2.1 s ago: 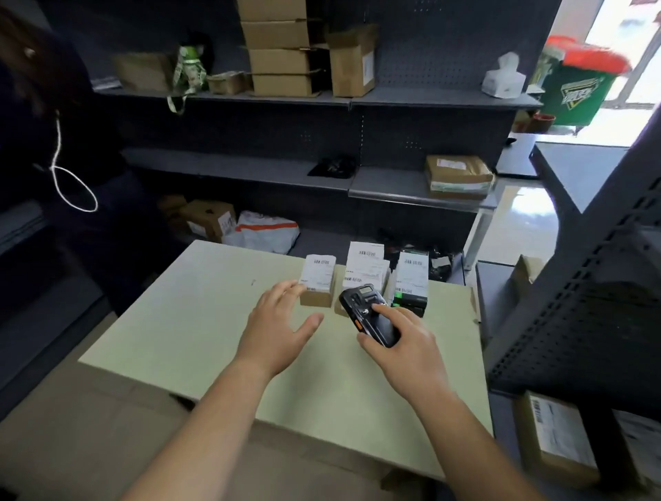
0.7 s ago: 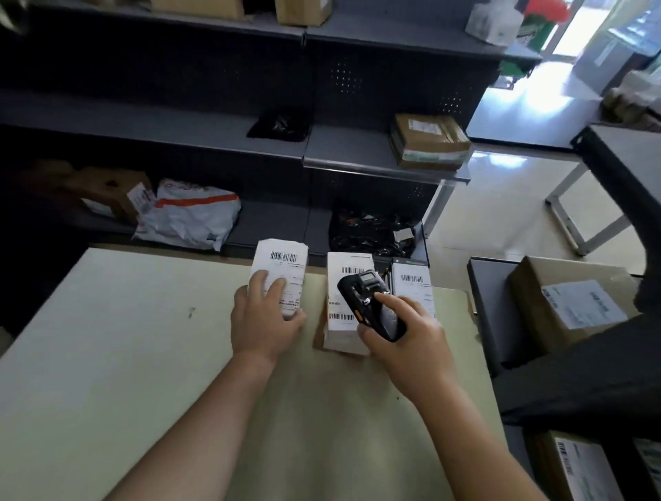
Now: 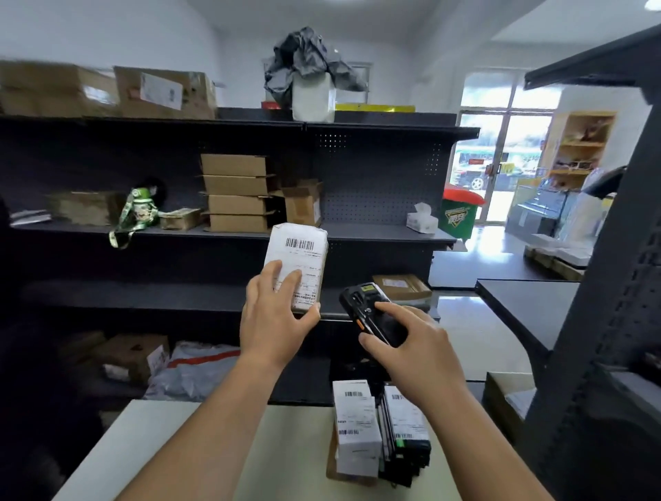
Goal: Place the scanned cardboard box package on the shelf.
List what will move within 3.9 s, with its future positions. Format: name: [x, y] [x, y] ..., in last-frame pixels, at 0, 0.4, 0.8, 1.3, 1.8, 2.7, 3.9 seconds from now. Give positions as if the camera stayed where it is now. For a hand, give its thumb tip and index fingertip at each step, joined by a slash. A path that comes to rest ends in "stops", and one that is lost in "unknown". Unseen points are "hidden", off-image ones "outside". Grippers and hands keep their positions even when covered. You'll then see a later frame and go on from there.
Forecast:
black handheld barcode scanner: [373, 314] [350, 326] [365, 345] [384, 352] outside hidden hidden
small brown cardboard box with white label: [295, 268] [281, 287] [293, 290] [297, 299] [303, 413] hidden hidden
left hand: [315, 304]/[296, 273] [301, 332]/[283, 302] [313, 334]/[296, 304] [315, 344]/[296, 313] [321, 473]/[299, 409] unknown
right hand: [364, 333]/[375, 300] [342, 351]/[353, 309] [363, 367]/[366, 324] [385, 376]/[383, 330] outside/[450, 489] unknown

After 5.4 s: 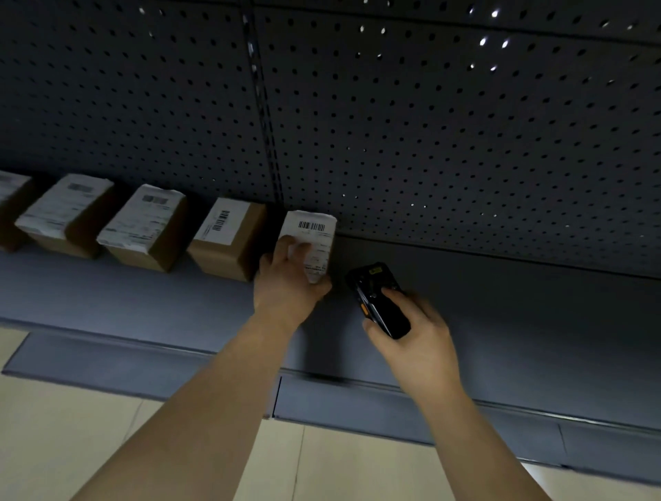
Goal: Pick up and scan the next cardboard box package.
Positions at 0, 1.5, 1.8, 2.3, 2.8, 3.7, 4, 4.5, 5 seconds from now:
black handheld barcode scanner: [379, 300] hidden hidden hidden outside outside outside outside outside

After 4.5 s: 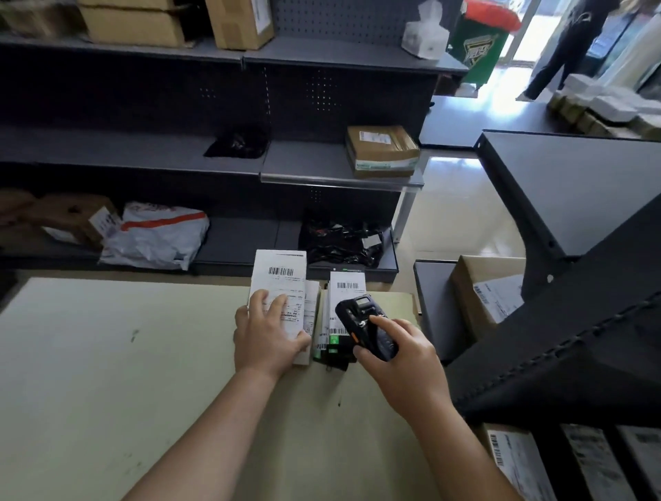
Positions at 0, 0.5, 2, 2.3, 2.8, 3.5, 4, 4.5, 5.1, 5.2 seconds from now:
black handheld barcode scanner: [367, 326] [328, 225] [276, 457] outside hidden hidden hidden outside outside outside
white box with barcode label: [278, 292] [196, 156] [144, 336] outside hidden hidden hidden outside outside outside
left hand: [307, 334]/[284, 299] [225, 238]/[181, 171] [145, 483]/[113, 385] outside unknown
right hand: [358, 347]/[370, 315] [308, 259]/[336, 199] outside/[287, 437] unknown

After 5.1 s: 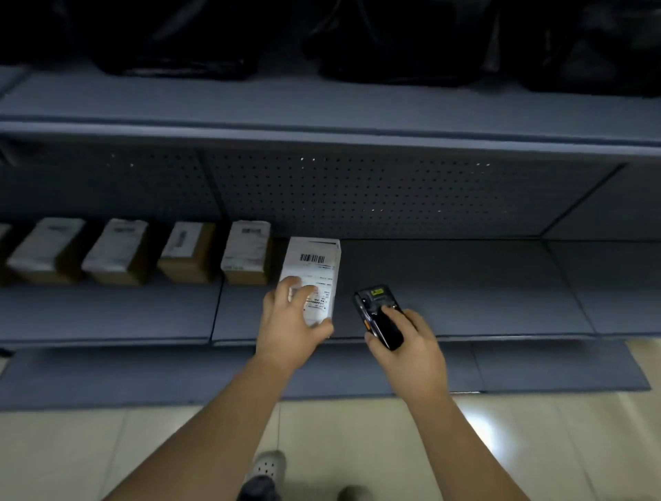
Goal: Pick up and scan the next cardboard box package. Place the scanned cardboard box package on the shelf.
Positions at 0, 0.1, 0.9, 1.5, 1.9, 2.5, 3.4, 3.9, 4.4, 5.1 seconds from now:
black handheld barcode scanner: [380, 316] [383, 313] [385, 294] [340, 318] outside outside outside outside outside outside
white box with barcode label: [310, 280] [310, 285] [314, 258] stops
left hand: [326, 321]/[314, 290] [329, 322]/[317, 292] [334, 287]/[315, 259] [276, 322]/[257, 286] outside unknown
right hand: [368, 336]/[383, 309] [375, 332]/[387, 306] [378, 311]/[386, 290] [332, 350]/[339, 310] outside outside outside outside outside outside

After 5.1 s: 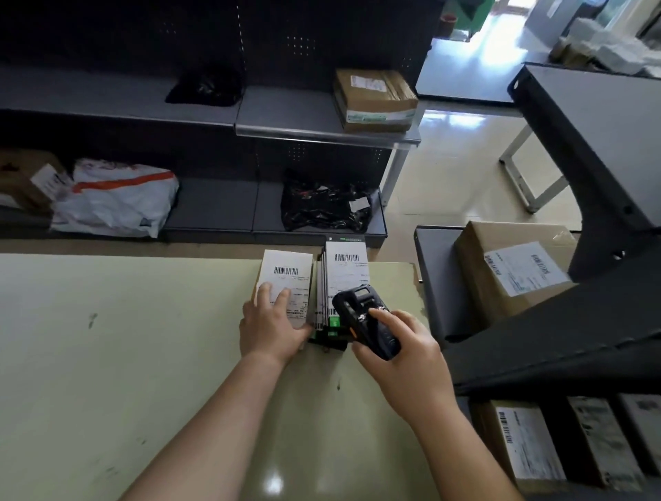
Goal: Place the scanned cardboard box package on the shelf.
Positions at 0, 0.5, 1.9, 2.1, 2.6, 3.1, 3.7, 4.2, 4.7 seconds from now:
black handheld barcode scanner: [367, 320] [367, 281] hidden hidden hidden hidden hidden hidden hidden
white labeled box with red mark: [285, 287] [244, 225] outside outside hidden hidden hidden hidden outside
left hand: [312, 321]/[287, 288] [278, 287]/[249, 238] [187, 135]/outside [153, 176]/outside unknown
right hand: [356, 346]/[370, 309] [352, 314]/[370, 264] unknown

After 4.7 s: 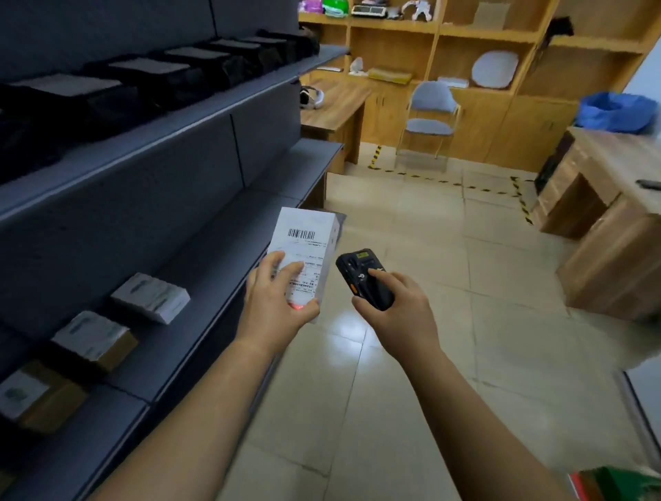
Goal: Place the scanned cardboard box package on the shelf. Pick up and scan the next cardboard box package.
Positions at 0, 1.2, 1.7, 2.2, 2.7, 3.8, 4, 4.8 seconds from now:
black handheld barcode scanner: [366, 279] [248, 214] [241, 221] [242, 226] [245, 202] hidden hidden hidden
white labeled box with red mark: [303, 257] [217, 232] [201, 249] [194, 249] [222, 197] hidden hidden hidden
left hand: [314, 302]/[300, 266] [239, 240]/[220, 240] [224, 254]/[200, 256] [213, 249]/[189, 253] [239, 215]/[213, 224] unknown
right hand: [356, 298]/[370, 270] [254, 220]/[245, 212] [248, 228]/[239, 219] [249, 232]/[240, 224] [256, 209]/[240, 204] unknown

